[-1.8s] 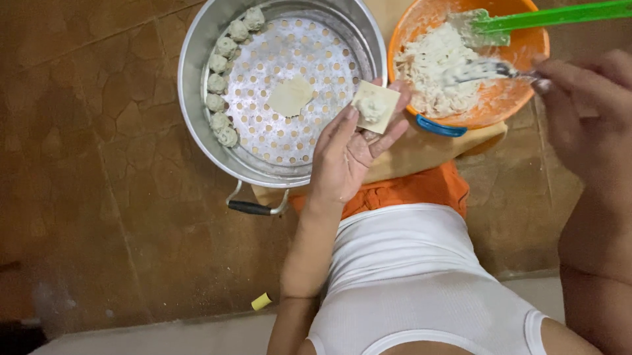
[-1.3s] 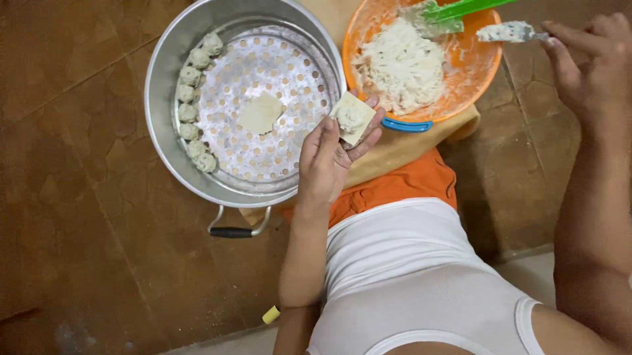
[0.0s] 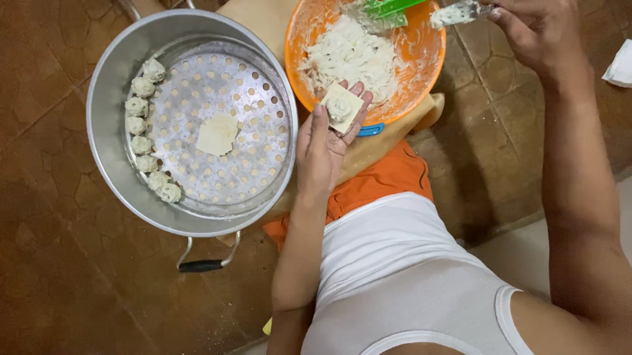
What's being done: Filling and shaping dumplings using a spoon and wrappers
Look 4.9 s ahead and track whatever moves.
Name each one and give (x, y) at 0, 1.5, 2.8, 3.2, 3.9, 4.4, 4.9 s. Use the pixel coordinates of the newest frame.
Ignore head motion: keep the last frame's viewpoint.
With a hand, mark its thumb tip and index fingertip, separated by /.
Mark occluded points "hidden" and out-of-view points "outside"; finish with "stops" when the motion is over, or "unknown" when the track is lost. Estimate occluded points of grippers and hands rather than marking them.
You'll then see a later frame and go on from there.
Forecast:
metal fork: (484, 9) outside (483, 8) (459, 32) (412, 79) (399, 92) (404, 102)
square dumpling wrapper with filling: (340, 107) (340, 108) (341, 108) (343, 107) (338, 112) (327, 124) (317, 135)
left hand: (319, 106)/(342, 84) (320, 106)/(338, 82) (323, 106)/(343, 80) (324, 106)/(344, 82) (317, 115)/(336, 91) (304, 131)/(325, 95) (291, 143)/(319, 103)
right hand: (488, 7)/(483, 2) outside/(549, 19) (509, 0)/(529, 18) unknown

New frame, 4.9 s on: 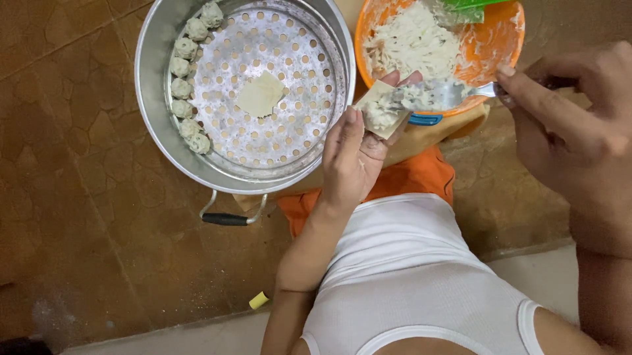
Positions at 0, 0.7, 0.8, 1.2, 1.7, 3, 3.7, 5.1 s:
metal fork: (486, 91) (479, 103) (483, 101) (487, 95) (499, 87) (479, 101) (484, 106) (487, 104)
left hand: (357, 110)/(389, 78) (343, 116)/(369, 69) (344, 117)/(370, 69) (379, 140)/(391, 81) (367, 126)/(391, 91) (364, 125)/(391, 82) (362, 139)/(385, 80) (371, 126)/(389, 76)
right hand: (511, 73)/(498, 73) (523, 96)/(487, 90) (517, 93)/(489, 87) (526, 87)/(504, 84) (548, 85)/(508, 71) (549, 105)/(492, 85) (539, 94)/(506, 90) (531, 94)/(500, 87)

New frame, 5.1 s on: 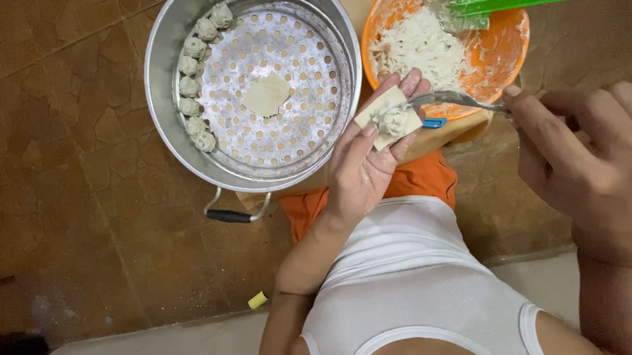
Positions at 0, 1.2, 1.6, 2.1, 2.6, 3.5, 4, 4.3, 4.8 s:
metal fork: (492, 107) (496, 103) (476, 123) (488, 114) (478, 119) (498, 70) (504, 76) (510, 82) (510, 82)
square dumpling wrapper with filling: (389, 118) (390, 118) (381, 116) (379, 116) (374, 109) (354, 107) (352, 108) (359, 112) (357, 116)
left hand: (377, 126)/(396, 78) (372, 123)/(402, 86) (371, 126)/(395, 81) (362, 131)/(385, 76) (361, 123)/(381, 71) (332, 112)/(359, 68) (329, 112)/(360, 70) (336, 119)/(359, 80) (333, 125)/(358, 84)
right hand: (535, 99)/(505, 91) (535, 94)/(512, 85) (521, 115)/(488, 106) (525, 106)/(503, 99) (531, 116)/(496, 105) (532, 88)/(513, 53) (461, 97)/(476, 57) (355, 155)/(384, 66) (355, 140)/(373, 60)

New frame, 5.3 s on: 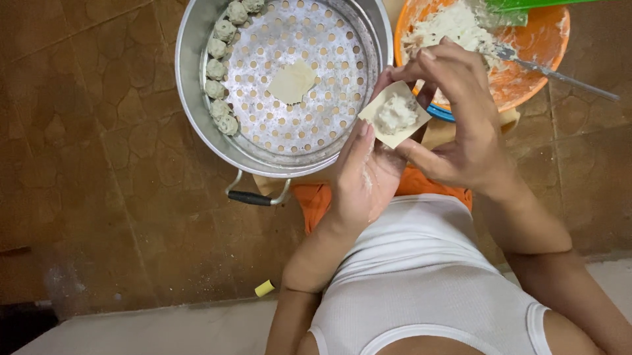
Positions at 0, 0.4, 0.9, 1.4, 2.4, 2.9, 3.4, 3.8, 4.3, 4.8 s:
square dumpling wrapper with filling: (394, 114) (399, 119) (403, 123) (403, 127) (400, 119) (402, 119) (404, 113) (406, 125) (396, 134) (365, 112)
left hand: (372, 123)/(392, 77) (374, 133)/(394, 78) (366, 129)/(399, 102) (382, 135)/(391, 112) (384, 147)/(378, 143) (390, 146)/(375, 116) (400, 141)/(382, 116) (401, 151)/(384, 125) (360, 100)/(412, 93) (348, 77)/(389, 66)
right hand: (392, 140)/(423, 59) (401, 140)/(429, 65) (409, 142)/(433, 85) (407, 141)/(420, 87) (405, 145)/(445, 47) (409, 142)/(457, 41) (425, 132)/(481, 50) (416, 147)/(454, 72) (397, 146)/(411, 104) (530, 88)/(563, 37)

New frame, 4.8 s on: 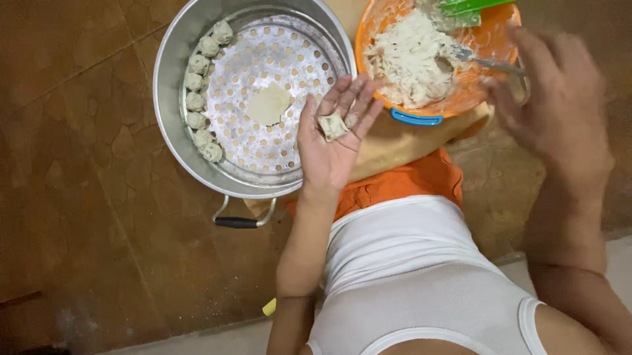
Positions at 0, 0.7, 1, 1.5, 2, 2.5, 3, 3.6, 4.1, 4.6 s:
metal fork: (512, 68) (501, 32) (444, 49) (404, 53) (427, 46) (432, 45) (447, 38) (465, 30) (454, 50) (482, 61)
left hand: (312, 94)/(349, 79) (312, 90)/(340, 73) stops
right hand: (487, 83)/(509, 32) (531, 47)/(530, 49) (467, 48)/(469, 54) (429, 47)/(436, 67) (428, 43)/(446, 44) (435, 43)/(453, 44) (450, 33)/(484, 47) (473, 24)/(488, 26) (460, 48)/(482, 52) (494, 53)/(518, 61)

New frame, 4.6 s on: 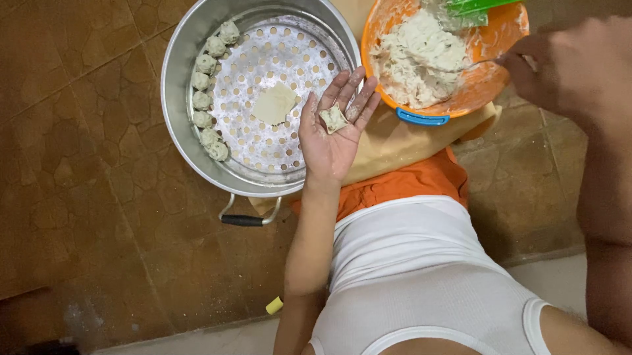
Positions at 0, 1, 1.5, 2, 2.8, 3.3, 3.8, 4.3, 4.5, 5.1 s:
metal fork: (489, 61) (450, 45) (453, 40) (481, 18) (512, 6) (481, 57) (412, 98) (422, 91) (417, 93) (412, 98)
right hand: (501, 53)/(525, 62) (464, 38)/(470, 39) (466, 35)/(480, 40) (491, 12)/(510, 22) (545, 3)/(534, 8) (513, 50)/(510, 43) (432, 88)/(433, 85) (439, 83)/(443, 84) (439, 83)/(433, 88) (448, 83)/(432, 96)

